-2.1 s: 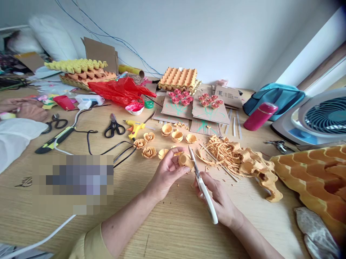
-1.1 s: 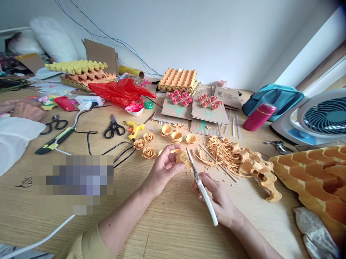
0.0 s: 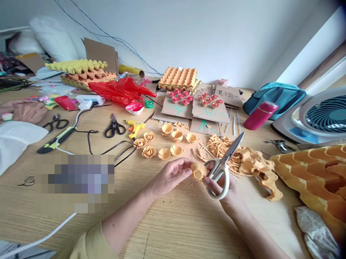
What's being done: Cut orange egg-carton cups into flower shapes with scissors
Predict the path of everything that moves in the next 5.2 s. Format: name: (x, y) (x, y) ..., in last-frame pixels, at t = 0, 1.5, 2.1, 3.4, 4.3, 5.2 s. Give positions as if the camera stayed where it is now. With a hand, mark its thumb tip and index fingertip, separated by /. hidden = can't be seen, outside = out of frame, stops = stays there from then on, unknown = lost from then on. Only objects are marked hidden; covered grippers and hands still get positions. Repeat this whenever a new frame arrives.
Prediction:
white-handled scissors: (223, 165) (217, 166) (195, 196) (213, 168) (218, 166) (200, 178)
orange egg-carton cup: (198, 172) (173, 158) (152, 166) hidden (153, 162) (153, 162)
orange egg-carton cup: (164, 153) (164, 153) (164, 153) (181, 152) (185, 167) (184, 163)
left hand: (196, 173)/(199, 167) (171, 161)/(172, 165) (150, 172)/(149, 176) (177, 156)/(175, 156) (185, 167)/(185, 168) (184, 164)/(182, 166)
right hand: (204, 178)/(208, 169) (205, 177)/(205, 175) (199, 202)/(205, 206) (208, 172)/(210, 180) (217, 170)/(209, 180) (201, 185)/(203, 185)

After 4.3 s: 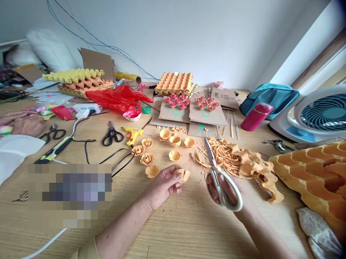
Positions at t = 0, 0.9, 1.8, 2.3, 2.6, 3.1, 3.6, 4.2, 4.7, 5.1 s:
white-handled scissors: (217, 171) (199, 183) (197, 187) (199, 189) (199, 189) (198, 189) (198, 191) (198, 190) (198, 191) (208, 178)
orange egg-carton cup: (182, 176) (182, 172) (190, 178) (191, 179) (191, 179) (190, 179) (190, 179) (187, 177) (186, 176) (184, 184)
left hand: (184, 175)/(184, 174) (182, 171)/(180, 173) (189, 179)/(187, 181) (188, 180)/(188, 181) (189, 180)/(188, 181) (190, 182)/(188, 184) (188, 181)/(185, 182) (186, 182)/(180, 171) (187, 181)/(179, 168) (188, 185)/(184, 166)
right hand: (216, 176)/(209, 186) (202, 191)/(204, 191) (198, 196)/(200, 189) (199, 200)/(204, 196) (199, 200)/(205, 198) (199, 200)/(202, 194) (199, 202)/(204, 199) (199, 200)/(202, 195) (198, 201)/(205, 202) (202, 190)/(204, 190)

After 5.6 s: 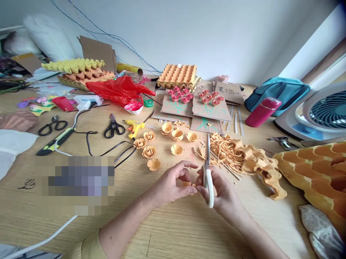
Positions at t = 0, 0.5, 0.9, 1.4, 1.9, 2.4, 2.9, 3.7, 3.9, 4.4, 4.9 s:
white-handled scissors: (208, 170) (207, 172) (216, 165) (216, 170) (203, 179) (198, 185) stops
orange egg-carton cup: (190, 186) (192, 187) (193, 177) (193, 175) (181, 160) (179, 160) (179, 164) (182, 166) (182, 166) (181, 165) (180, 164)
left hand: (199, 191)/(198, 170) (197, 182)/(199, 173) (202, 193)/(199, 168) (199, 187)/(197, 169) (184, 168)/(180, 152) (184, 167)/(179, 153) (188, 172)/(181, 158) (191, 174)/(184, 160) (192, 174)/(184, 160) (189, 173)/(182, 158) (188, 174)/(183, 157)
right hand: (197, 186)/(199, 177) (197, 187)/(199, 178) (200, 181)/(204, 173) (199, 186)/(203, 177) (197, 187)/(200, 191) (193, 194)/(196, 198) (193, 193)/(194, 196) (193, 196)/(192, 194) (193, 195)/(195, 195) (194, 194)/(196, 197) (194, 195)/(197, 197)

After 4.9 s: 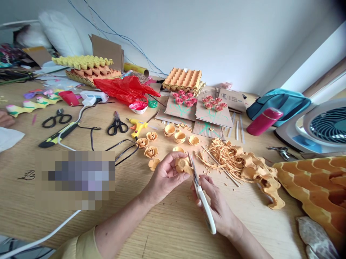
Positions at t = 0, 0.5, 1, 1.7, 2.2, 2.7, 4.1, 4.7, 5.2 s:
white-handled scissors: (199, 189) (199, 189) (199, 188) (213, 175) (210, 176) (213, 175) (198, 183) (198, 185) (197, 188)
orange egg-carton cup: (183, 165) (182, 163) (182, 161) (191, 184) (191, 187) (189, 179) (190, 171) (192, 174) (191, 174)
left hand: (190, 176)/(186, 159) (188, 173)/(182, 156) (186, 171)/(181, 155) (199, 185)/(198, 173) (194, 181)/(197, 168) (190, 174)/(193, 168) (190, 171)/(185, 162) (191, 173)/(187, 161) (190, 174)/(185, 156)
right hand: (194, 198)/(196, 200) (194, 198)/(199, 202) (195, 196)/(201, 203) (197, 192)/(201, 182) (206, 188)/(201, 191) (212, 180)/(204, 187) (197, 192)/(202, 189) (198, 197)/(203, 194) (199, 199)/(204, 197)

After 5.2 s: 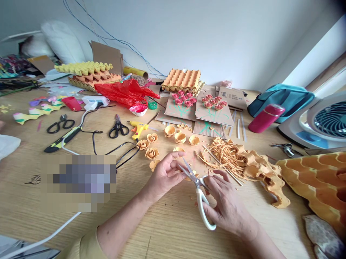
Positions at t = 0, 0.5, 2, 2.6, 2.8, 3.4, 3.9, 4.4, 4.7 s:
white-handled scissors: (198, 188) (199, 188) (215, 170) (213, 173) (205, 178) (206, 178) (198, 187) stops
orange egg-carton cup: (191, 174) (191, 175) (193, 183) (191, 175) (182, 164) (183, 168) (181, 165) (183, 167) (183, 168)
left hand: (190, 174)/(185, 157) (191, 176)/(187, 152) (197, 195)/(199, 168) (196, 183)/(194, 161) (186, 172)/(184, 151) (190, 176)/(189, 156) (186, 173)/(184, 153) (187, 174)/(184, 156) (189, 176)/(185, 160)
right hand: (200, 199)/(206, 197) (200, 200)/(205, 196) (202, 184)/(203, 175) (199, 186)/(202, 180) (204, 188)/(198, 194) (202, 188)/(201, 193) (195, 196)/(199, 199) (194, 198)/(198, 202) (194, 198)/(198, 201)

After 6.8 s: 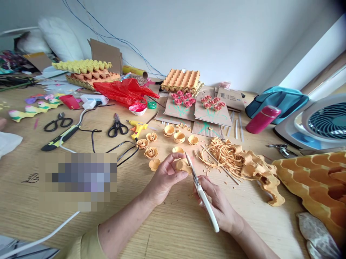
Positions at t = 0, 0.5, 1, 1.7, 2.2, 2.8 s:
white-handled scissors: (199, 188) (199, 188) (198, 188) (213, 176) (213, 178) (212, 169)
orange egg-carton cup: (182, 166) (181, 166) (181, 164) (192, 180) stops
left hand: (188, 174)/(184, 159) (188, 174)/(184, 158) (186, 172)/(183, 156) (196, 190)/(199, 170) (194, 189)/(198, 166) (200, 187)/(197, 175)
right hand: (197, 199)/(200, 201) (195, 199)/(200, 200) (196, 198)/(203, 203) (224, 177)/(204, 196) (228, 174)/(209, 195) (198, 184)/(200, 174)

